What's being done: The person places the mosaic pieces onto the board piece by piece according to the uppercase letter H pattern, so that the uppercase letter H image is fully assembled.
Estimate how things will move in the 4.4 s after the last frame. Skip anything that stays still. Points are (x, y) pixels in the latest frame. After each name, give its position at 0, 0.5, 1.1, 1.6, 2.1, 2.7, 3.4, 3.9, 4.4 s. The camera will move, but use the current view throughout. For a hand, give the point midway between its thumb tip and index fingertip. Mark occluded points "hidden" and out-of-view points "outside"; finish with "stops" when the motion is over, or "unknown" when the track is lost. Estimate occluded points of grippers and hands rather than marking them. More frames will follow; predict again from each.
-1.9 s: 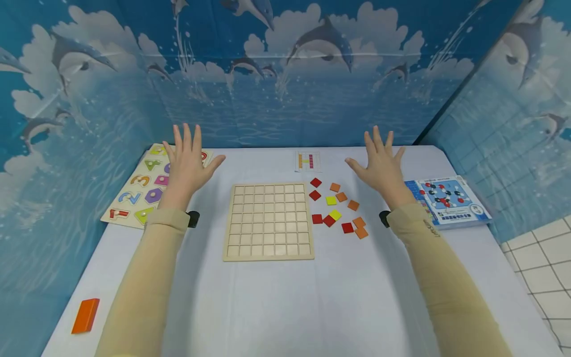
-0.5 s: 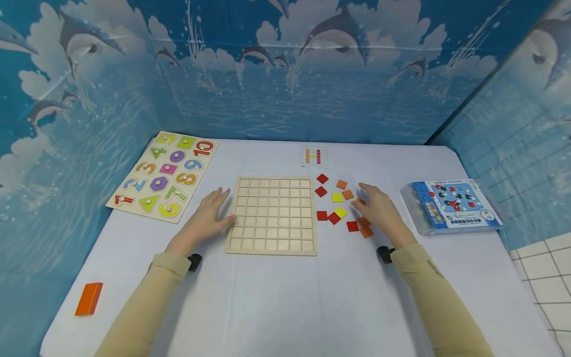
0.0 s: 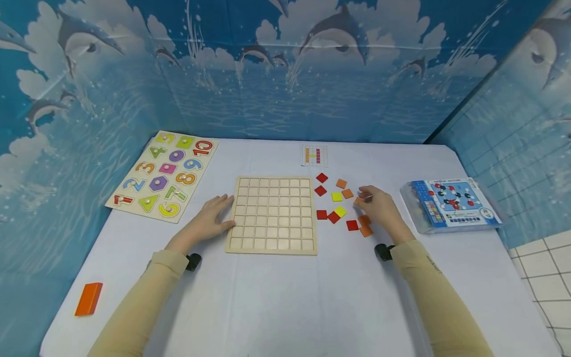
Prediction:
orange square mosaic tile: (360, 202) (359, 203) (360, 202) (332, 187) (281, 181) (255, 188) stops
right hand: (366, 197) (367, 199) (366, 200) (338, 184) (289, 178) (264, 186) (261, 189) (279, 179) (342, 179)

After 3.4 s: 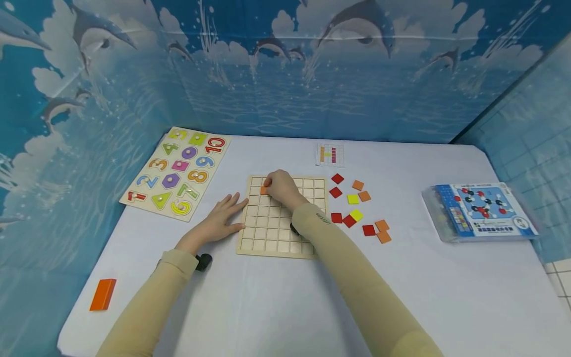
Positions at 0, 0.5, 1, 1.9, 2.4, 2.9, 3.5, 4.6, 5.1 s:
orange square mosaic tile: (364, 196) (364, 196) (364, 196) (364, 196) (364, 198) (364, 197) (367, 198) (271, 194) (264, 200)
right hand: (274, 189) (293, 180) (359, 180) (376, 189) (373, 193) (371, 196) (375, 197) (281, 192) (273, 198)

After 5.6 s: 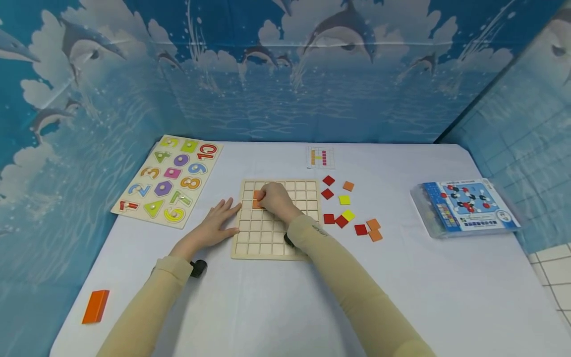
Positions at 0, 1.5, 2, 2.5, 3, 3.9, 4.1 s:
orange square mosaic tile: (373, 224) (373, 224) (374, 224) (373, 224) (373, 224) (292, 204) (276, 206)
right hand: (266, 204) (382, 214) (380, 219) (378, 222) (379, 220) (300, 201) (283, 205)

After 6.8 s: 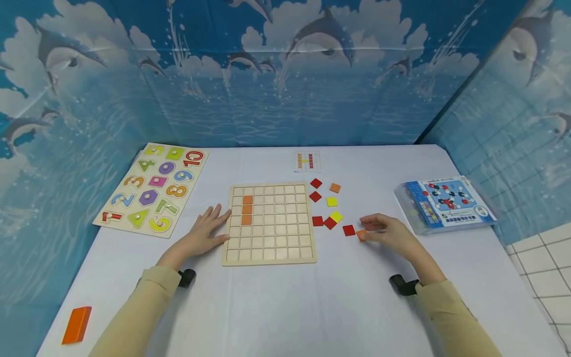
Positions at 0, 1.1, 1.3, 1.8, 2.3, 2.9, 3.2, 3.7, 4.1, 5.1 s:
orange square mosaic tile: (362, 235) (362, 234) (364, 235) (358, 229) (299, 222) (248, 228) (245, 229) stops
right hand: (367, 227) (368, 237) (369, 237) (365, 229) (308, 223) (259, 225) (255, 227) (256, 229) (256, 229) (344, 178)

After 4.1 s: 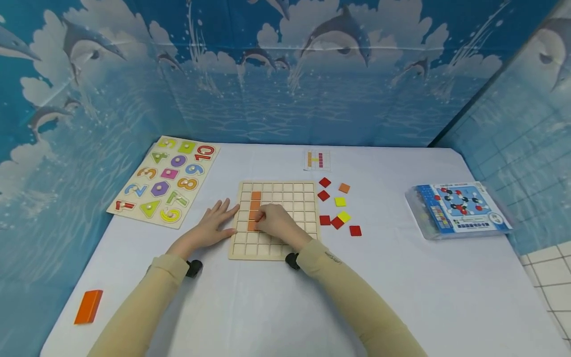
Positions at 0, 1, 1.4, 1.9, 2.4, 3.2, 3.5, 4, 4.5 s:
orange square mosaic tile: (344, 187) (344, 187) (345, 188) (345, 188) (345, 190) (298, 208) (271, 224) (253, 237) (251, 238)
right hand: (265, 225) (354, 179) (355, 181) (351, 184) (353, 189) (308, 206) (281, 223) (263, 235) (260, 236)

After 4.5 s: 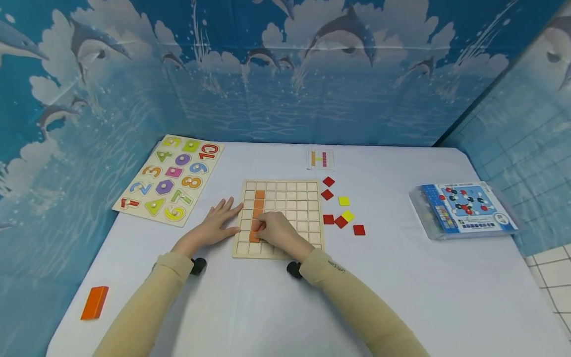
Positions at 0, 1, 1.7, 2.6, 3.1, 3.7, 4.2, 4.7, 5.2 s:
yellow square mosaic tile: (344, 200) (344, 200) (344, 200) (344, 200) (345, 202) (346, 202) (333, 199) (286, 206) (269, 213)
right hand: (264, 235) (270, 232) (348, 193) (355, 193) (352, 199) (353, 203) (342, 198) (296, 204) (279, 212)

